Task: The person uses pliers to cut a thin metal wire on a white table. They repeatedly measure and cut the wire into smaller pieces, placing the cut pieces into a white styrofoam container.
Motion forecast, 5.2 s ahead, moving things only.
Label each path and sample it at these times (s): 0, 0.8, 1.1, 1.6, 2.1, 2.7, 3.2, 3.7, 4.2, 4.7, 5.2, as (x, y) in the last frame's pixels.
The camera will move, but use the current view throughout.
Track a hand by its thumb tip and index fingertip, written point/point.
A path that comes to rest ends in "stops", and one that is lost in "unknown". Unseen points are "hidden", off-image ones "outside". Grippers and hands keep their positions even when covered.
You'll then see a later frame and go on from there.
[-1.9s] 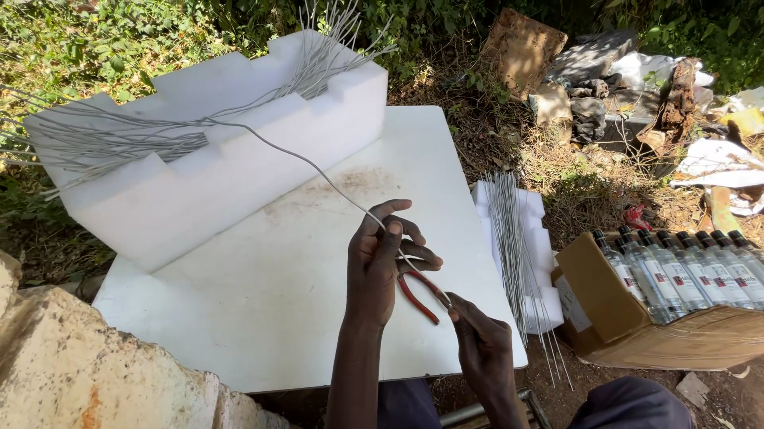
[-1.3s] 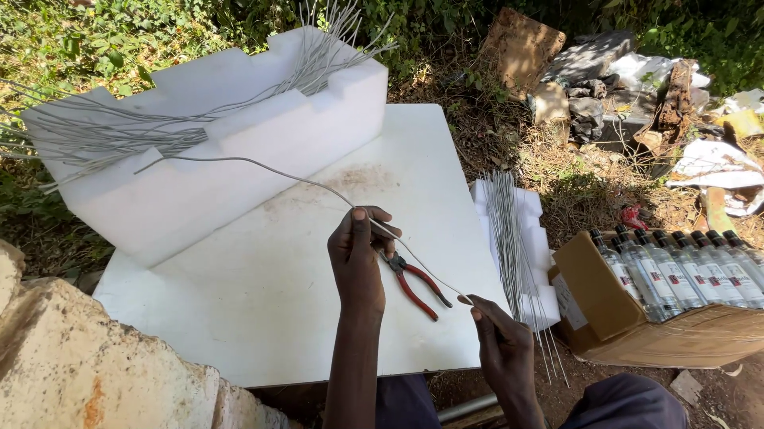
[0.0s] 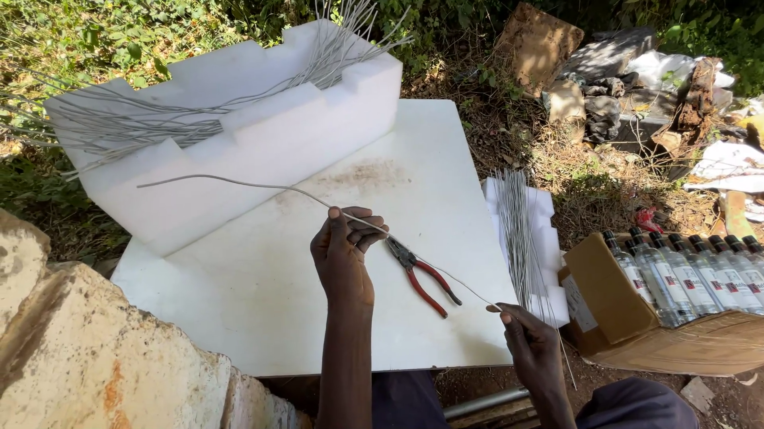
long thin gray metal wire: (326, 205) (346, 215) (356, 237) (382, 232) (387, 238) (416, 227) (431, 256) (436, 251) (397, 224) (386, 218) (382, 188)
left hand: (334, 209)/(367, 216) (276, 212)/(310, 199) (280, 211)/(313, 213) (272, 212)/(308, 195) (251, 167)/(287, 183) (250, 138)/(298, 154) (262, 148)/(300, 175) (287, 145)/(319, 168) (350, 187)/(373, 177) (350, 177)/(364, 162) (389, 183)/(410, 182)
right hand: (503, 317)/(489, 308) (522, 322)/(509, 317) (527, 322)/(516, 316) (532, 328)/(520, 323) (537, 326)/(527, 323) (557, 326)/(552, 317) (601, 323)/(598, 343) unknown

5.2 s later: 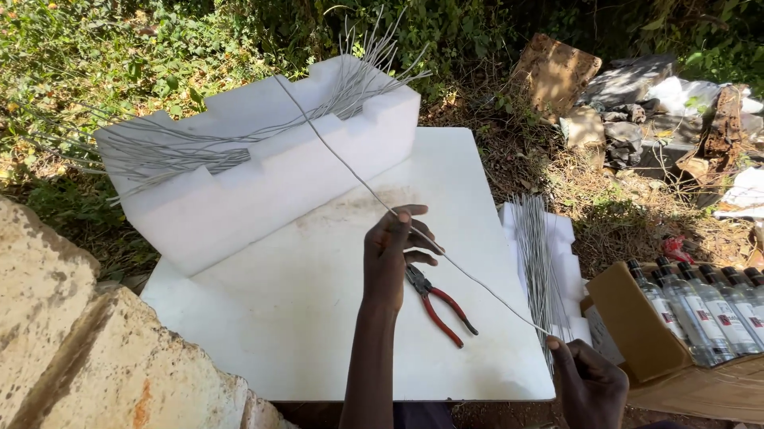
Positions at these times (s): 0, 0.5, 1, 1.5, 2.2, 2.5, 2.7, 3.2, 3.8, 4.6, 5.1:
long thin gray metal wire: (398, 217) (391, 221) (395, 195) (427, 186) (398, 178) (417, 183) (415, 188) (431, 189) (423, 196) (435, 214) (413, 210)
left hand: (405, 213)/(425, 212) (424, 235)/(429, 234) (432, 239)/(461, 257) (501, 271)/(506, 259) (474, 263)/(478, 268) (470, 258)/(484, 270) (465, 258)/(483, 272) (467, 263)/(487, 277) (453, 255)/(471, 270) (449, 257)/(464, 274) (425, 245)/(446, 266)
right hand: (551, 342)/(558, 374) (538, 343)/(560, 380) (530, 335)/(543, 374) (520, 323)/(505, 322) (495, 320)/(478, 317) (496, 323)/(479, 329) (492, 324)/(477, 330) (491, 336)/(471, 341) (476, 334)/(463, 358) (491, 322)/(452, 349) (467, 336)/(454, 376)

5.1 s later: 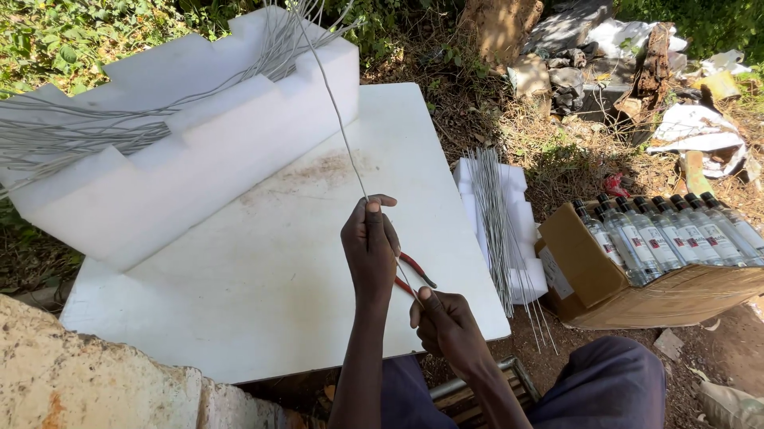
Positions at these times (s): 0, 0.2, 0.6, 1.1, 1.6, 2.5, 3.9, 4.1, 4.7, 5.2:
long thin gray metal wire: (356, 168) (354, 164) (338, 159) (301, 164) (301, 166) (224, 234) (247, 308) (243, 310) (285, 305) (260, 306)
red-handled pliers: (394, 257) (394, 257) (394, 257) (394, 257) (394, 257) (394, 257) (394, 257) (394, 257) (452, 265) (433, 252)
left hand: (371, 203)/(395, 222) (369, 195)/(399, 202) (348, 176)/(375, 165) (342, 199)/(364, 206) (340, 201)/(363, 209) (313, 242)/(328, 244) (367, 274)/(363, 253) (355, 267)/(359, 266) (374, 261)/(376, 265) (377, 260)/(378, 265)
right hand: (423, 289)/(415, 329) (428, 286)/(410, 322) (424, 299)/(407, 311) (416, 293)/(413, 315) (411, 292)/(422, 320) (422, 285)/(412, 283) (407, 253)/(399, 250) (399, 277)/(417, 236) (464, 283)/(460, 274) (447, 275)/(438, 243)

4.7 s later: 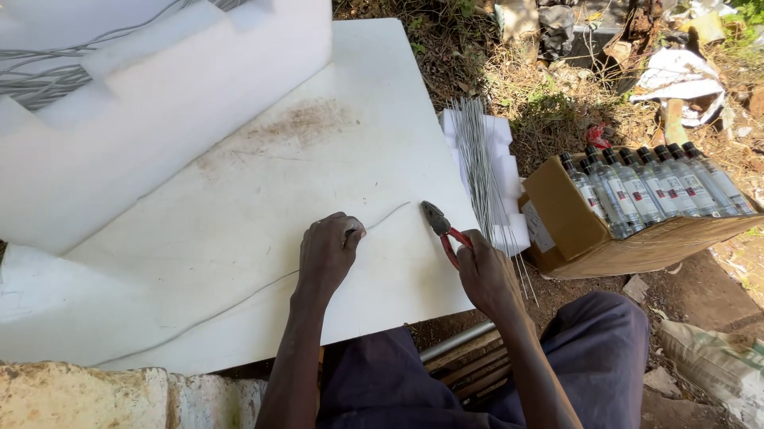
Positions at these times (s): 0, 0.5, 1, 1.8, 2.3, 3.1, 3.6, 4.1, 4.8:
long thin gray metal wire: (263, 287) (233, 289) (216, 286) (238, 260) (248, 244) (232, 240) (234, 238) (236, 234) (244, 216)
red-handled pliers: (446, 234) (427, 221) (433, 208) (452, 224) (464, 226) (453, 209) (465, 219) (475, 223) (495, 223)
left hand: (360, 232)/(363, 237) (364, 231)/(365, 236) (364, 228)/(363, 238) (357, 231)/(357, 222) (340, 217)/(344, 220) (351, 216)/(344, 227) (348, 216)/(341, 227) (348, 217)/(343, 228) (351, 199)/(351, 208)
right hand: (461, 254)/(456, 243) (444, 246)/(434, 211) (441, 246)/(435, 206) (450, 255)/(459, 223) (462, 252)/(475, 225) (458, 245)/(461, 208) (463, 255)/(467, 219) (477, 250)/(483, 220) (492, 251)/(507, 222)

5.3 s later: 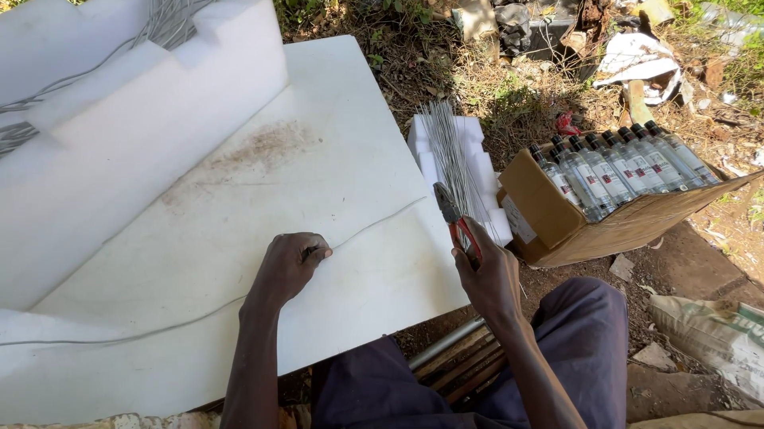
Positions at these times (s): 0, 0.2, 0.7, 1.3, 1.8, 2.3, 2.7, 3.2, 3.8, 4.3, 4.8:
long thin gray metal wire: (227, 305) (226, 301) (217, 294) (210, 291) (224, 279) (214, 259) (213, 262) (236, 274) (263, 277) stops
red-handled pliers: (456, 220) (440, 209) (439, 222) (430, 226) (443, 226) (427, 231) (422, 231) (443, 234) (451, 232) (445, 236) (452, 241)
left hand: (322, 252)/(326, 262) (322, 251)/(324, 263) (323, 250)/(323, 263) (330, 250)/(329, 259) (333, 235)/(330, 249) (333, 229)/(324, 246) (334, 229)/(327, 245) (300, 253)/(301, 265) (308, 264)/(312, 271) stops
right hand: (459, 251)/(464, 215) (445, 241)/(445, 205) (445, 248)/(441, 218) (436, 259)/(437, 224) (447, 259)/(452, 224) (438, 257)/(436, 223) (435, 264)/(428, 229) (446, 264)/(452, 235) (454, 265)/(461, 234) (450, 264)/(451, 233) (458, 274)/(460, 242)

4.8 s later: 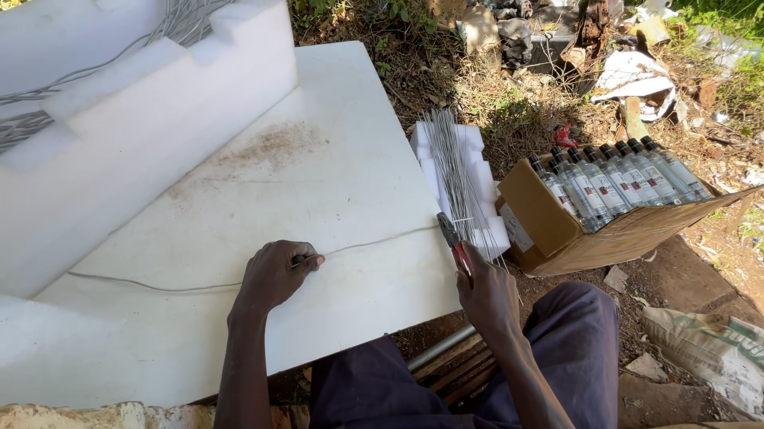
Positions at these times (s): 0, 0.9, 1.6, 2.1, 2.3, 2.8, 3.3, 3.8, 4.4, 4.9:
long thin gray metal wire: (272, 271) (268, 274) (264, 287) (251, 285) (249, 286) (301, 253) (315, 261) (314, 255) (317, 275) (316, 261)
red-handled pliers: (455, 243) (434, 254) (445, 248) (433, 246) (436, 237) (433, 248) (443, 248) (451, 246) (458, 214) (448, 211)
left hand: (313, 260)/(318, 268) (319, 264)/(320, 271) (325, 269)/(329, 275) (324, 266)/(325, 275) (324, 266)/(327, 274) (347, 249)/(348, 243) (276, 277)/(263, 299) (292, 268)/(277, 292) (296, 282)/(280, 311) (290, 271)/(281, 297)
right hand: (460, 275)/(463, 244) (443, 289)/(442, 252) (449, 280)/(455, 244) (444, 275)/(439, 241) (443, 274)/(441, 235) (437, 278)/(443, 241) (443, 276)/(452, 244) (447, 274)/(461, 243) (458, 247)/(469, 212) (456, 244)/(457, 211)

